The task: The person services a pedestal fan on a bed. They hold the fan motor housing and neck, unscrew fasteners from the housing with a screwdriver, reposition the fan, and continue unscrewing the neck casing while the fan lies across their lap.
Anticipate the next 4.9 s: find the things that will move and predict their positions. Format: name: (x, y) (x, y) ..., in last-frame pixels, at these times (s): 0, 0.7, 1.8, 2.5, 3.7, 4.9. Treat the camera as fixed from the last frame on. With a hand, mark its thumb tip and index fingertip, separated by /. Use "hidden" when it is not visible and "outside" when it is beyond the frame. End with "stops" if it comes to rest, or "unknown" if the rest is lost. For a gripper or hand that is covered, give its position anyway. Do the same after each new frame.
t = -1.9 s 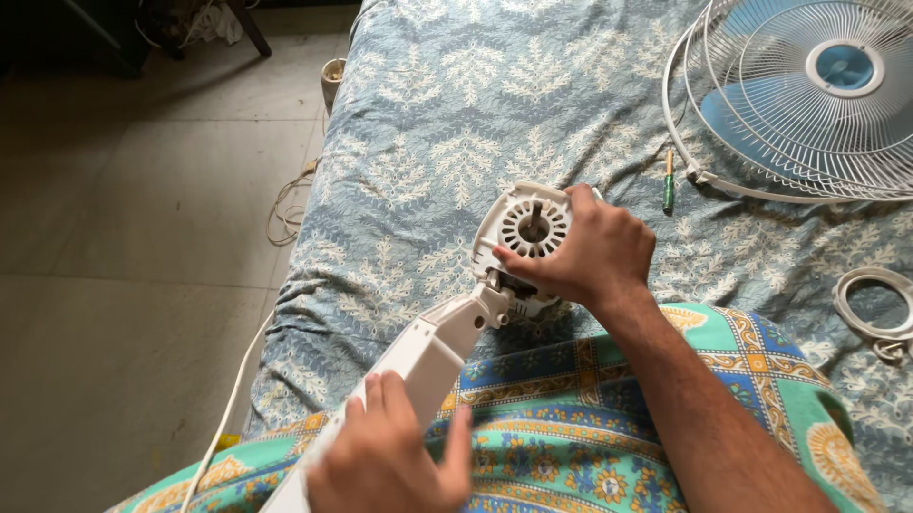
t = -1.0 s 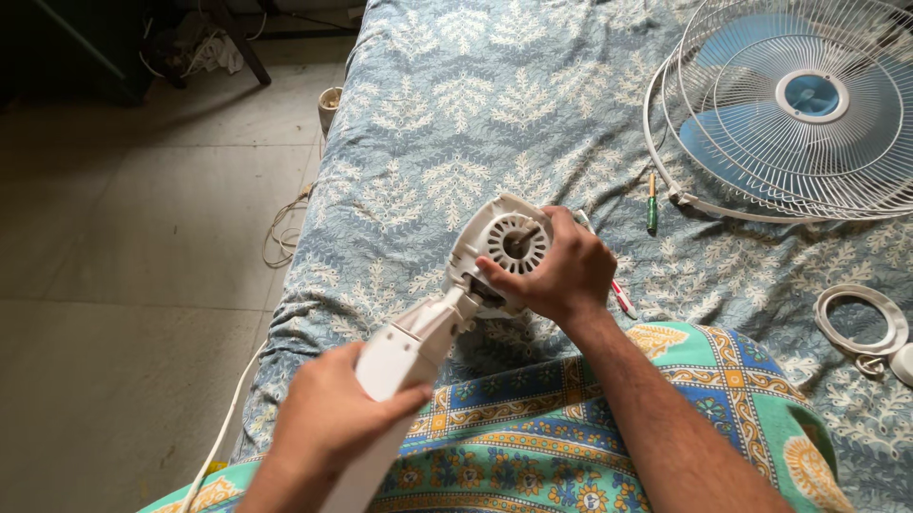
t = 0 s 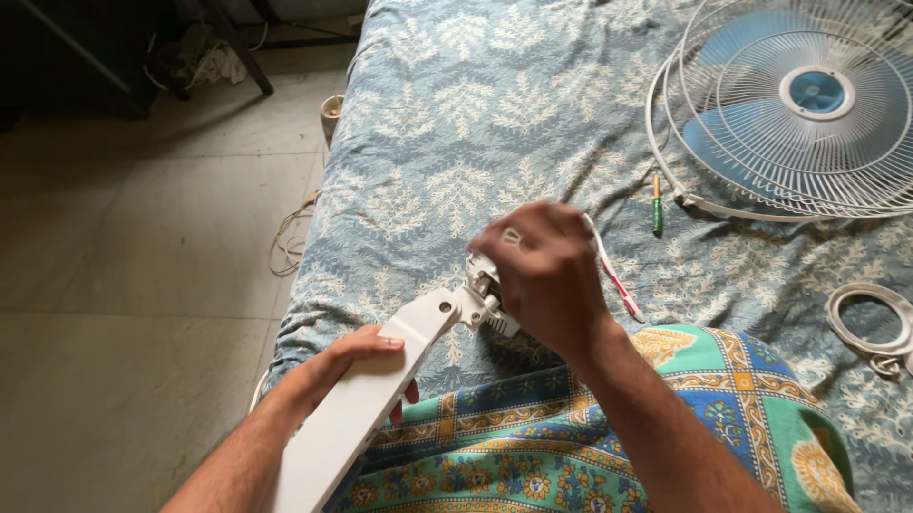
white fan body (motor housing and neck): (419, 325) (417, 326) (419, 332) (433, 339) (449, 345) (389, 294)
left hand: (392, 343)/(408, 349) (394, 341)/(407, 354) (395, 343)/(414, 367) (415, 360)/(425, 368) (437, 387)/(421, 369) (376, 314)/(378, 335)
right hand: (483, 250)/(477, 240) (484, 299)/(503, 305) (491, 316)/(493, 312) (499, 313)/(503, 313) (510, 309)/(517, 311) (479, 247)/(481, 247)

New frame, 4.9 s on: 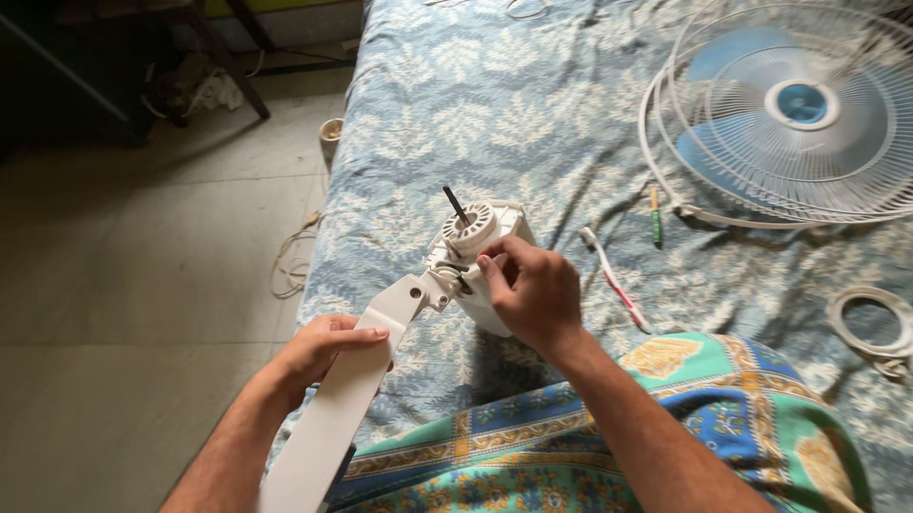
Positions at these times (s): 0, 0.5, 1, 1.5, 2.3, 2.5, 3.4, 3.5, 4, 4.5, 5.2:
white fan body (motor housing and neck): (395, 312) (366, 315) (370, 314) (376, 310) (413, 344) stops
green-handled screwdriver: (655, 214) (655, 214) (655, 214) (655, 214) (655, 214) (655, 214) (582, 217) (515, 254) (481, 300) (471, 298) (468, 300)
left hand: (384, 333)/(386, 354) (354, 335)/(366, 367) (360, 332)/(371, 360) (366, 330)/(370, 349) (387, 363)/(408, 381) (383, 360)/(400, 373) (390, 356)/(400, 366) (391, 357)/(404, 370) (400, 363)/(363, 275) (399, 367)/(370, 284) (400, 366)/(370, 285)
right hand: (484, 261)/(486, 260) (451, 263)/(443, 244) (420, 280)/(425, 274) (424, 286)/(427, 254) (557, 267)/(563, 268) (611, 262)/(621, 259) (614, 211)/(596, 216) (540, 250)/(534, 244) (466, 303)/(472, 299) (458, 303)/(461, 295) (456, 304)/(464, 296)

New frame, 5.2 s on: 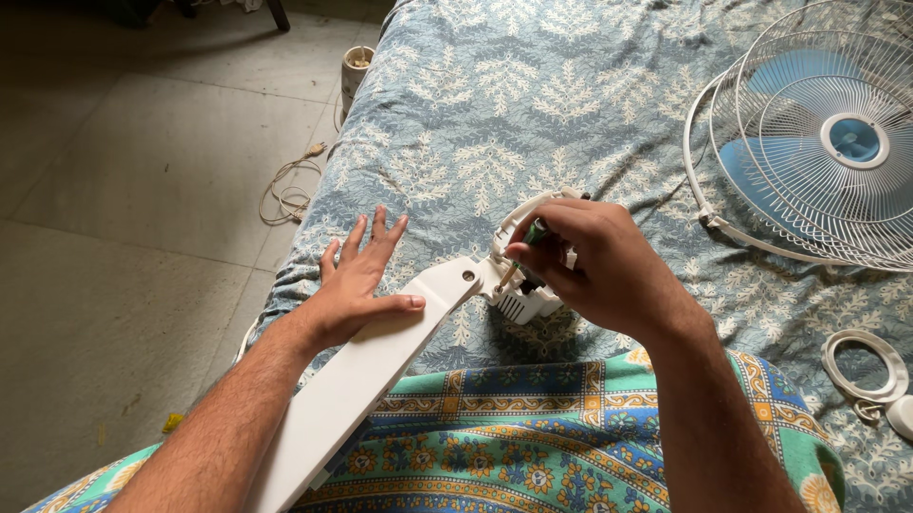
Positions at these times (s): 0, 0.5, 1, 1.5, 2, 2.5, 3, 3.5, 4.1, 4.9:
white fan body (motor housing and neck): (441, 289) (441, 290) (439, 290) (438, 292) (445, 290) (448, 288) (456, 286) stops
green-handled screwdriver: (521, 254) (514, 258) (513, 262) (506, 267) (522, 272) (520, 279) (511, 294) (522, 277) (519, 280) (517, 285)
left hand: (422, 308)/(401, 221) (424, 309)/(401, 222) (422, 307)/(398, 222) (422, 309)/(398, 226) (425, 308)/(403, 228) (434, 309)/(406, 224) (440, 303)/(422, 224) (443, 301)/(415, 217) stops
right hand: (510, 255)/(518, 249) (496, 268)/(512, 270) (506, 268)/(508, 251) (501, 271)/(495, 264) (552, 256)/(568, 264) (550, 264)/(567, 261) (534, 283)/(564, 263) (564, 248)/(572, 240) (549, 251)/(569, 253) (543, 257)/(558, 258)

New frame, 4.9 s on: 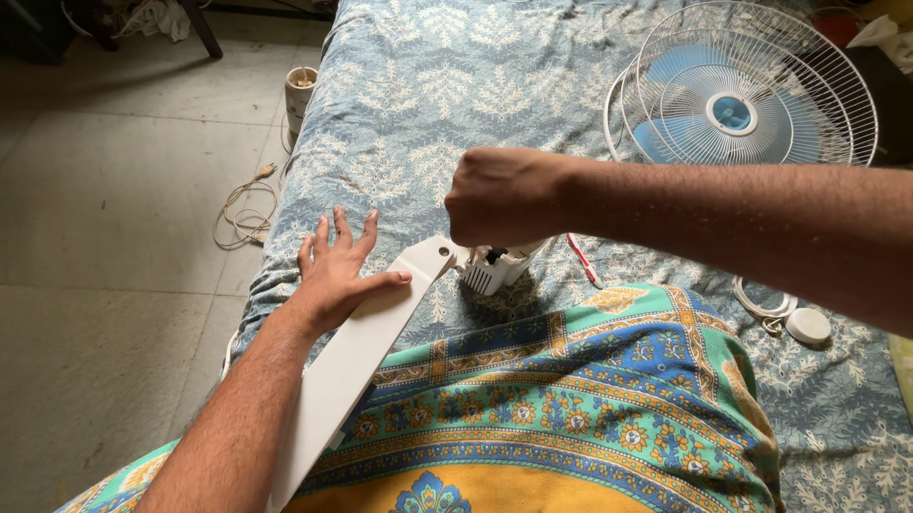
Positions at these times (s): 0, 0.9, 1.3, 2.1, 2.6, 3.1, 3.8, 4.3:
green-handled screwdriver: (471, 254) (475, 257) (478, 250) (483, 238) (475, 264) (470, 249) (490, 227) (505, 216)
left hand: (410, 280)/(371, 213) (412, 280)/(374, 214) (413, 281)/(374, 213) (413, 279)/(374, 215) (413, 280)/(375, 216) (413, 279)/(375, 217) (411, 285)/(381, 238) (403, 286)/(384, 306)
right hand: (489, 226)/(501, 224) (481, 244)/(503, 229) (478, 235)/(504, 219) (484, 243)/(482, 235) (472, 264)/(480, 263) (473, 261)/(483, 253) (488, 246)/(491, 253) (493, 228)/(494, 238)

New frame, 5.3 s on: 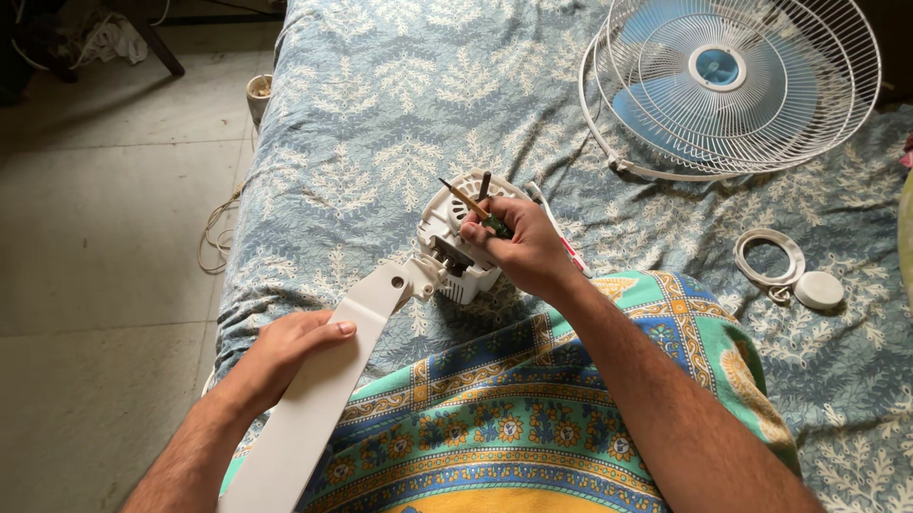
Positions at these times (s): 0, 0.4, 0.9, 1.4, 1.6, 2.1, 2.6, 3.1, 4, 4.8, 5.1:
white fan body (motor housing and neck): (374, 302) (375, 298) (373, 301) (377, 291) (377, 289) (385, 291) (387, 301) (388, 316) (402, 325) (402, 324) (397, 319)
green-handled screwdriver: (476, 209) (543, 189) (537, 133) (518, 127) (514, 131) (516, 139) (508, 139) (509, 139) (518, 143) stops
left hand: (346, 324)/(348, 349) (346, 321)/(356, 341) (341, 325)/(354, 343) (341, 319)/(359, 334) (351, 309)/(363, 316) (377, 253)/(373, 284) (371, 268)/(377, 302) (372, 285)/(381, 320) (401, 302)/(422, 336) (397, 296)/(422, 321) (422, 263)/(413, 262)
right hand: (469, 230)/(467, 237) (523, 183)/(520, 204) (521, 143)/(514, 158) (504, 147)/(497, 162) (496, 148)/(493, 162) (493, 150)/(495, 171) stops

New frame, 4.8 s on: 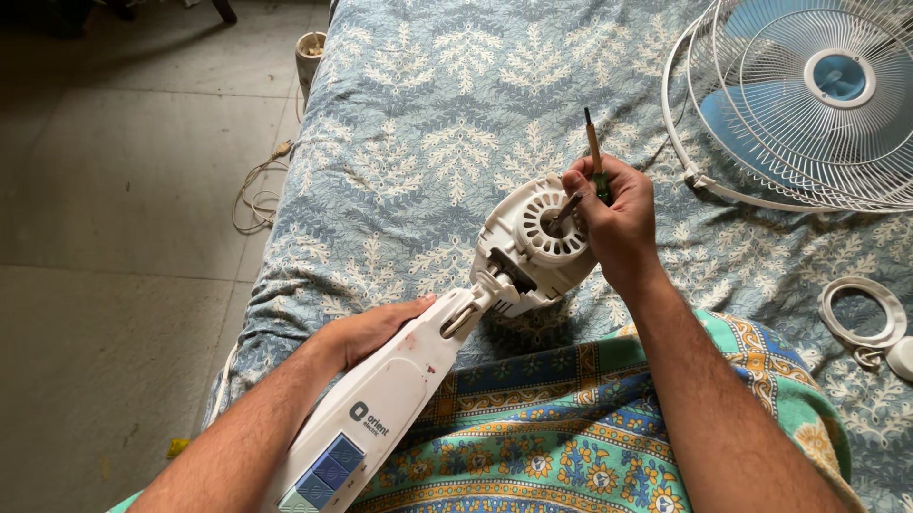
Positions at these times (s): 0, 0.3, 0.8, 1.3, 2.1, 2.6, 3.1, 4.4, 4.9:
white fan body (motor housing and neck): (435, 333) (432, 331) (436, 337) (434, 339) (414, 349) (400, 347) (399, 340) (491, 347) (489, 336)
green-handled screwdriver: (595, 155) (595, 153) (596, 153) (593, 151) (588, 149) (587, 144) (583, 139) (682, 249) (562, 326)
left hand: (431, 299)/(453, 327) (466, 274)/(454, 267) (498, 274)/(475, 274) (505, 285)/(473, 279) (519, 305)/(490, 287) (504, 298)/(486, 280) (502, 297)/(484, 296) (479, 380)/(463, 341) (479, 376)/(459, 338)
right hand: (566, 174)/(566, 181) (564, 169)/(562, 179) (563, 170)/(561, 182) (563, 167)/(559, 178) (560, 167)/(560, 179) (560, 159)/(560, 172) (560, 152)/(559, 168) (653, 256)/(645, 260) (551, 339)/(556, 337)

